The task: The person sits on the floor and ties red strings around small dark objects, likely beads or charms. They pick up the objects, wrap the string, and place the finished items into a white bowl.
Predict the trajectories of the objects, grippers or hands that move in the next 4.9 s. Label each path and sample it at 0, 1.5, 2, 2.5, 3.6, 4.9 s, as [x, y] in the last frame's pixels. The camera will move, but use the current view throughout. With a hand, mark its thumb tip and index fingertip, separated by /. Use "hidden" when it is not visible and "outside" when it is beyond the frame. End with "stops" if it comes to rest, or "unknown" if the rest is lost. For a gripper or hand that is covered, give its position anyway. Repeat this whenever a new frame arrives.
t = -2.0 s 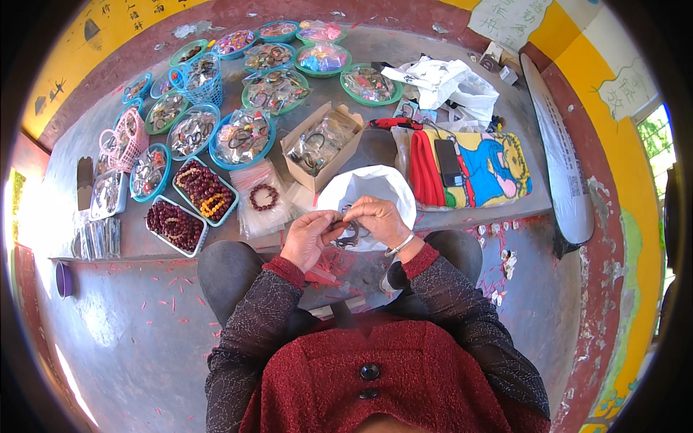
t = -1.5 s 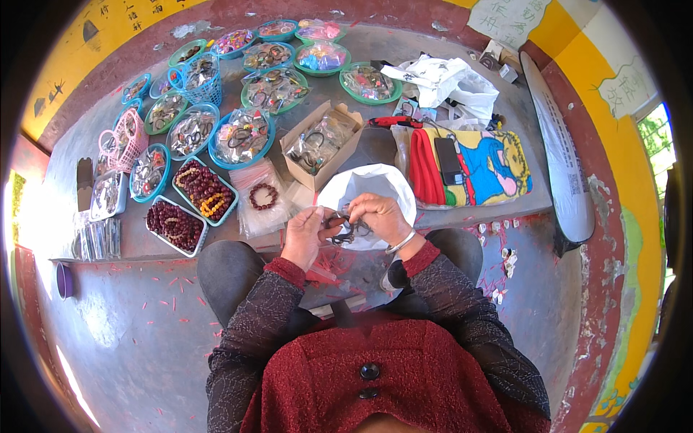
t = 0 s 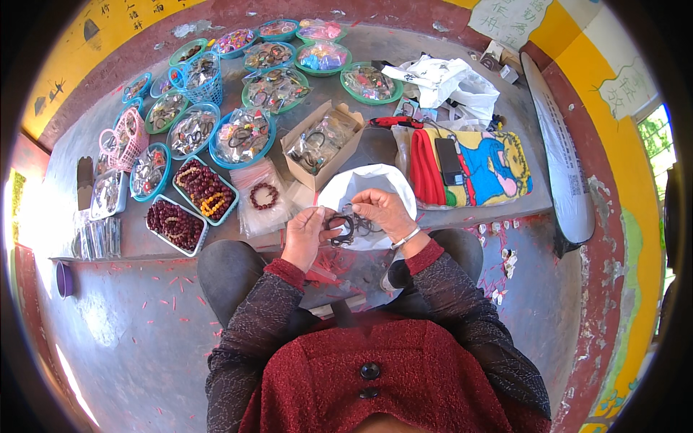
small clear bag with black hair ties: [340, 228] [344, 233] [341, 197] [320, 135] stops
left hand: [320, 209]/[332, 212] [332, 220]/[340, 215] [305, 210]/[311, 200] [310, 212]/[317, 206] [292, 227]/[297, 225] [302, 206]/[303, 208]
right hand: [354, 206]/[353, 208] [356, 215]/[354, 215] [359, 182]/[358, 182] [355, 130]/[355, 130] [372, 206]/[369, 210] [360, 220]/[359, 220]

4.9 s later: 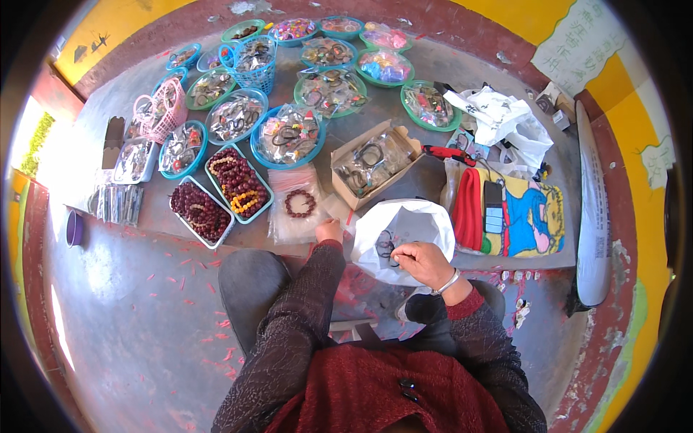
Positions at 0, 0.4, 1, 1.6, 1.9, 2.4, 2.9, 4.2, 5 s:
stack of small red-striped zip bags: [337, 211] [307, 210] stops
small clear zip bag with red stripe: hidden hidden hidden hidden [339, 228] [404, 226] [391, 236] stops
left hand: [336, 219]/[336, 220] [294, 214]/[296, 213] [294, 218]/[296, 215] [297, 223]/[300, 230] [326, 220]/[332, 226] [370, 233]/[380, 229] [381, 243]/[381, 229] [385, 253]/[391, 248] [388, 253]/[391, 253]

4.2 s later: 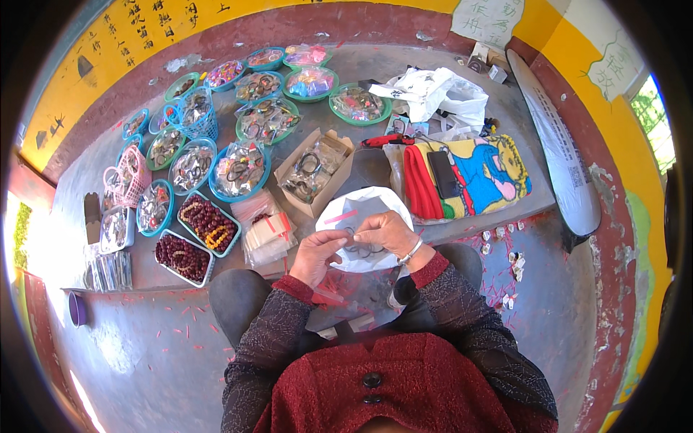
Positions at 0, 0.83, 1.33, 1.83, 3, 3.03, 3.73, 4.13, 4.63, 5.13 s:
small clear zip bag with red stripe: [341, 224] [344, 227] [342, 226] [341, 236] [330, 219] [329, 220] [345, 234] [346, 238] [353, 241] [355, 243]
left hand: [341, 242]/[345, 236] [343, 241]/[347, 241] [341, 241]/[342, 241] [331, 240]/[331, 237] [328, 232]/[328, 233] [329, 233]/[328, 234] [342, 246]/[340, 243] [342, 248]/[342, 245] [341, 245]/[343, 242] [342, 247]/[348, 243]
right hand: [356, 239]/[357, 236] [354, 243]/[356, 240] [354, 239]/[348, 227] [358, 244]/[354, 235] [362, 230]/[354, 218] [361, 231]/[353, 220] [354, 244]/[351, 240] [355, 245]/[353, 241] [357, 232]/[358, 228] [357, 246]/[354, 244]

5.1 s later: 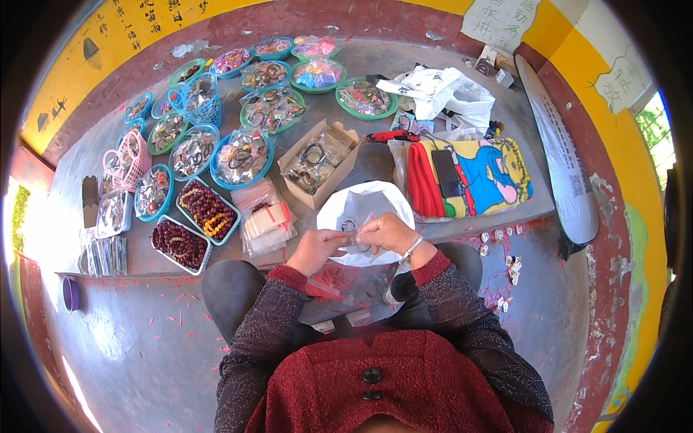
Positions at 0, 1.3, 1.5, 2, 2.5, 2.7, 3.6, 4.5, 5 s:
small clear zip bag with red stripe: [356, 237] [354, 242] [353, 241] [351, 233] [345, 231] [346, 225] [341, 234] [322, 222] [324, 216]
left hand: [343, 240]/[349, 237] [340, 237]/[349, 236] [338, 236]/[347, 234] [334, 233]/[342, 228] [327, 229]/[336, 223] [327, 230]/[334, 222] [338, 235]/[338, 232] [319, 225]/[318, 222] [320, 224]/[318, 222]
right hand: [359, 240]/[356, 238] [358, 238]/[358, 242] [357, 235]/[357, 241] [357, 228]/[352, 235] [357, 230]/[349, 225] [360, 226]/[353, 220] [349, 251]/[344, 247] [357, 227]/[360, 228] [350, 229]/[356, 226]

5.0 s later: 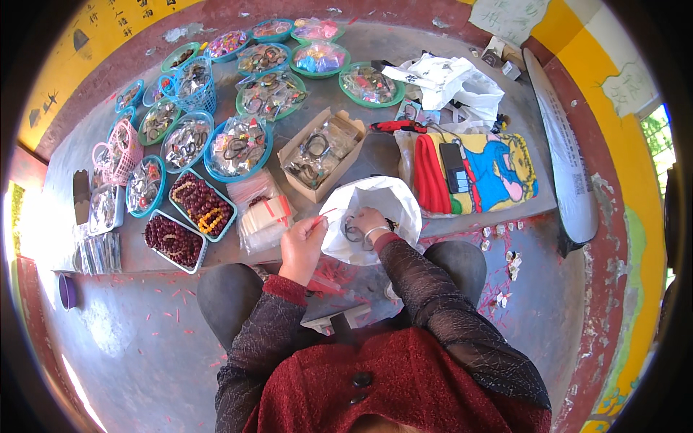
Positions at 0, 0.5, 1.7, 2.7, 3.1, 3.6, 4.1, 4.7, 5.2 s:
small clear zip bag with red stripe: [328, 214] [321, 211] [352, 230] [351, 235] [353, 234] [352, 239] [353, 241] hidden hidden
black hair tie: hidden [361, 215] [357, 227] [355, 240] [358, 233] [353, 239] [353, 243] hidden hidden
left hand: [324, 223]/[322, 220] [318, 219]/[317, 218] [345, 238]/[346, 236] [342, 234]/[345, 234] [343, 237]/[346, 232] [345, 239]/[348, 235] stops
right hand: [352, 222]/[358, 219] [363, 216]/[361, 211] [368, 228]/[356, 219] [369, 243]/[363, 237] [370, 230]/[366, 224] [363, 235]/[362, 233] [360, 241]/[360, 237] [357, 242]/[350, 227] [354, 246]/[349, 231]

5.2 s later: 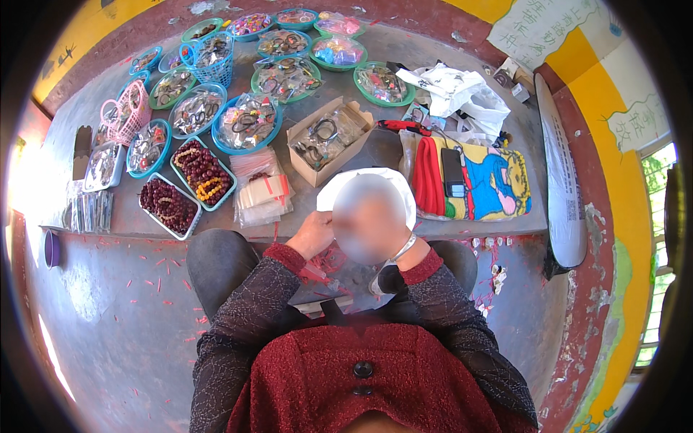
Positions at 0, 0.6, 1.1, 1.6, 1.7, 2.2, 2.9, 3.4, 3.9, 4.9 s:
black hair tie: hidden hidden [346, 203] [350, 213] [350, 215] [345, 213] [345, 217] [351, 212] [357, 215] [350, 215]
left hand: [344, 222]/[348, 222] [340, 213]/[349, 216] [333, 206]/[346, 209] [340, 211]/[350, 215] [342, 211]/[352, 216] [334, 203]/[346, 205] [338, 203]/[349, 204] [337, 204]/[345, 200] [325, 197]/[333, 193] [341, 208]/[351, 208]
right hand: [350, 229]/[347, 214] [355, 227]/[349, 212] [362, 219]/[354, 210] [355, 230]/[356, 224] [354, 233]/[356, 228] [371, 213]/[362, 207] [366, 211]/[361, 203] [367, 205]/[368, 202] [371, 202]/[374, 204] [362, 200]/[359, 201]

